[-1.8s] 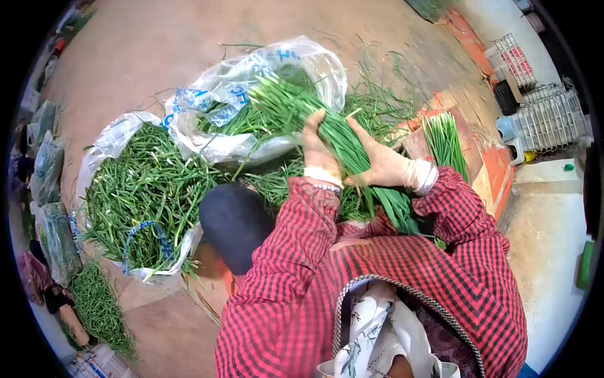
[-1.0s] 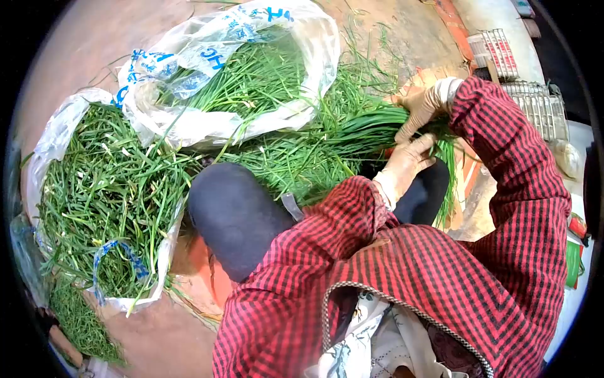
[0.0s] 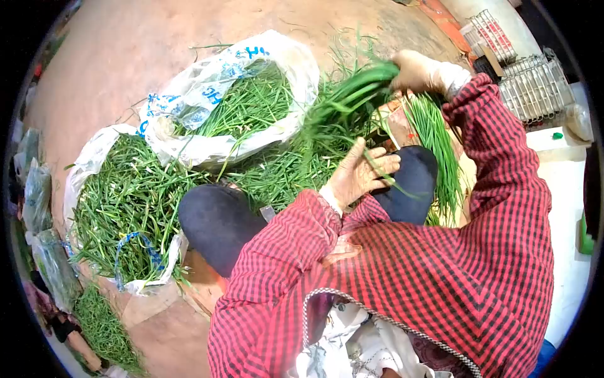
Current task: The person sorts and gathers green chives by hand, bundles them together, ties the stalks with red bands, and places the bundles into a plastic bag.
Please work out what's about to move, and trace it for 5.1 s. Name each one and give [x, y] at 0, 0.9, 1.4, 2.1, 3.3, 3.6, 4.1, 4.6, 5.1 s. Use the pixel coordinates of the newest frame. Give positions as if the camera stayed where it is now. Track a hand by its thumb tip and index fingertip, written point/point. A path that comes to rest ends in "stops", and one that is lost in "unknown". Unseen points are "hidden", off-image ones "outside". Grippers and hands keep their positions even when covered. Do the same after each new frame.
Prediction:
bunch of green chives: [359, 94] [351, 156] [313, 220] [256, 229] [265, 225] [259, 225] [300, 231] [315, 235] [300, 224]
left hand: [358, 139]/[387, 152] [365, 198]/[370, 191] [299, 288]/[301, 263] [271, 297]/[273, 268] [281, 297]/[275, 280] [275, 299]/[270, 280] [297, 298]/[298, 272] [313, 287]/[311, 262] [293, 287]/[286, 255]
right hand: [392, 93]/[388, 80] [388, 129]/[351, 130] [340, 144]/[325, 135] [366, 123]/[368, 118] [343, 126]/[333, 129] [359, 113]/[355, 100] [332, 155]/[323, 156] [310, 206]/[295, 174] [351, 118]/[353, 108]

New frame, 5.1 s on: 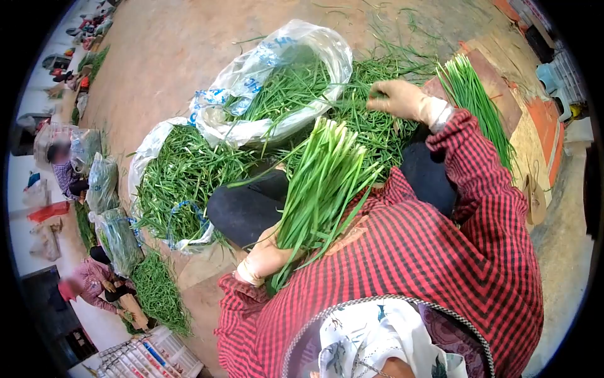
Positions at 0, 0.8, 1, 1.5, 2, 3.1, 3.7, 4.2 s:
bunch of green chives: [316, 194] [290, 166] [299, 167] [296, 173] [294, 168] [282, 200] [292, 208] [294, 211]
left hand: [302, 252]/[302, 222] [272, 220]/[265, 189] [273, 220]/[275, 177] [274, 216]/[271, 179] [264, 217]/[267, 177] [248, 238]/[260, 198] [259, 245]/[271, 207] [265, 239]/[273, 211]
right hand: [364, 90]/[371, 81] [356, 128]/[349, 124] [327, 144]/[321, 146] [389, 99]/[384, 105] [335, 142]/[336, 150] [316, 185]/[326, 176] [322, 158]/[329, 140] [312, 173]/[318, 171]

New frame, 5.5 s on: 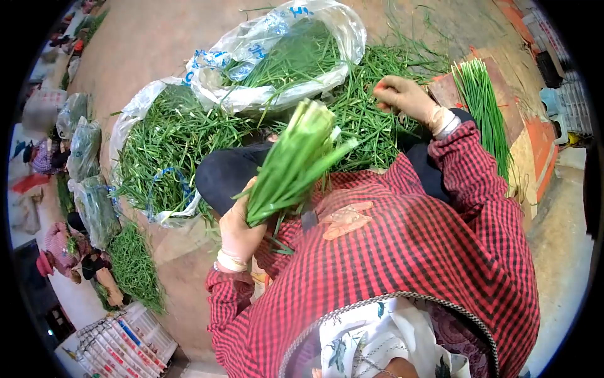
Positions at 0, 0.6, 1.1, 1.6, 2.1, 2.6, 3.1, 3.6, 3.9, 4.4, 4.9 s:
bunch of green chives: [288, 170] [286, 153] [301, 148] [290, 142] [311, 144] [276, 133] [321, 84] [366, 73] [341, 119] [353, 130] [358, 134]
left hand: [260, 217]/[257, 185] [287, 218]/[288, 194] [309, 212]/[304, 185] [299, 208]/[296, 187] [316, 205]/[311, 180] [288, 199]/[286, 175] [325, 146]/[300, 113] [323, 52]/[309, 38] [322, 66]/[323, 48] [343, 85]/[343, 54] [357, 85]/[346, 48]
right hand: [372, 93]/[371, 91] [374, 78]/[368, 82] [329, 95]/[333, 86] [419, 63]/[422, 56] [320, 79]/[319, 91] [431, 53]/[431, 50] [348, 86]/[312, 65] [359, 92]/[358, 52] [331, 137]/[344, 103] [351, 78]/[350, 62] [356, 77]/[352, 65]

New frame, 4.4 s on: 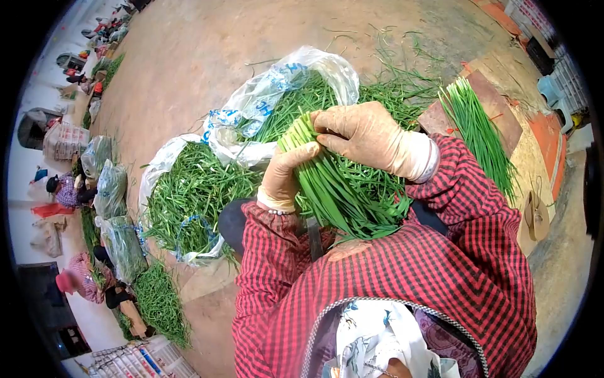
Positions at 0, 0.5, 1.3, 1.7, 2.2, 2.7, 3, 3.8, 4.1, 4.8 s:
bunch of green chives: [330, 181] [335, 184] [341, 124] [457, 86] [526, 111] [478, 123] hidden hidden hidden hidden
clear plastic bag with blue print: [281, 102] [281, 102] [281, 102] [281, 102] [281, 102] [281, 102] [287, 107] [259, 119] stops
left hand: [316, 148]/[318, 119] [327, 146]/[320, 112] [331, 88]/[309, 57] [448, 135]/[425, 92] [444, 116]/[436, 109] [430, 110]/[427, 107] [274, 143]/[274, 136] [214, 123]/[210, 121] [217, 125]/[209, 127] [207, 135]/[205, 130]
right hand: [323, 141]/[321, 127] [326, 139]/[324, 128] [340, 151]/[346, 51] [481, 54]/[457, 36] [519, 95]/[518, 89] [469, 92]/[475, 73] [347, 96]/[341, 87] [253, 117]/[247, 103] [237, 126]/[240, 116] [260, 117]/[249, 107]

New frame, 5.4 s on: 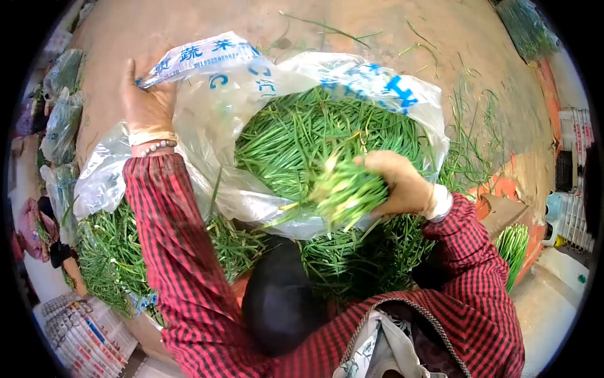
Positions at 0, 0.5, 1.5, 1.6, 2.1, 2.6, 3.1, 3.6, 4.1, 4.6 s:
bunch of green chives: [349, 189] [559, 208] [445, 298] [442, 286] [471, 253] [480, 266] [411, 339] [414, 373] [366, 368] [339, 365]
clear plastic bag with blue print: [307, 137] [315, 157] stops
left hand: [135, 59]/[160, 46] [459, 320]/[478, 156] [456, 327]/[474, 318] [456, 319]/[473, 308] [456, 323]/[460, 321] [451, 361]/[456, 344] [421, 335]/[427, 333] outside/[385, 372] outside outside
right hand: [369, 212]/[355, 164] [562, 243]/[555, 194] [453, 313]/[462, 255] [450, 308]/[463, 245] [503, 269]/[509, 254] [516, 282]/[521, 254] [426, 363]/[423, 343] [510, 336]/[498, 310] [462, 285]/[455, 263] [413, 365]/[421, 335]

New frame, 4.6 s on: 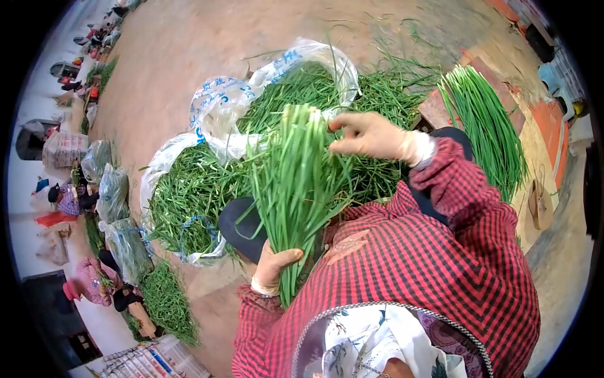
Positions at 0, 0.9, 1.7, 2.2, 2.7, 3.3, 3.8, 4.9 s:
bunch of green chives: [294, 189] [287, 208] [321, 209] [308, 214] [319, 211] [318, 204] [314, 201] [311, 203]
left hand: [299, 251]/[297, 230] [291, 264]/[284, 245] [308, 268]/[304, 239] [303, 271]/[298, 249] [308, 266]/[307, 250] [312, 263]/[307, 236] [309, 261]/[305, 234] [306, 264]/[302, 240]
right hand: [334, 147]/[334, 131] [363, 101]/[363, 93] [364, 123]/[364, 124] [406, 68]/[408, 71] [325, 167]/[322, 164] [325, 161]/[319, 154] [361, 149]/[359, 139] [363, 141]/[362, 135]

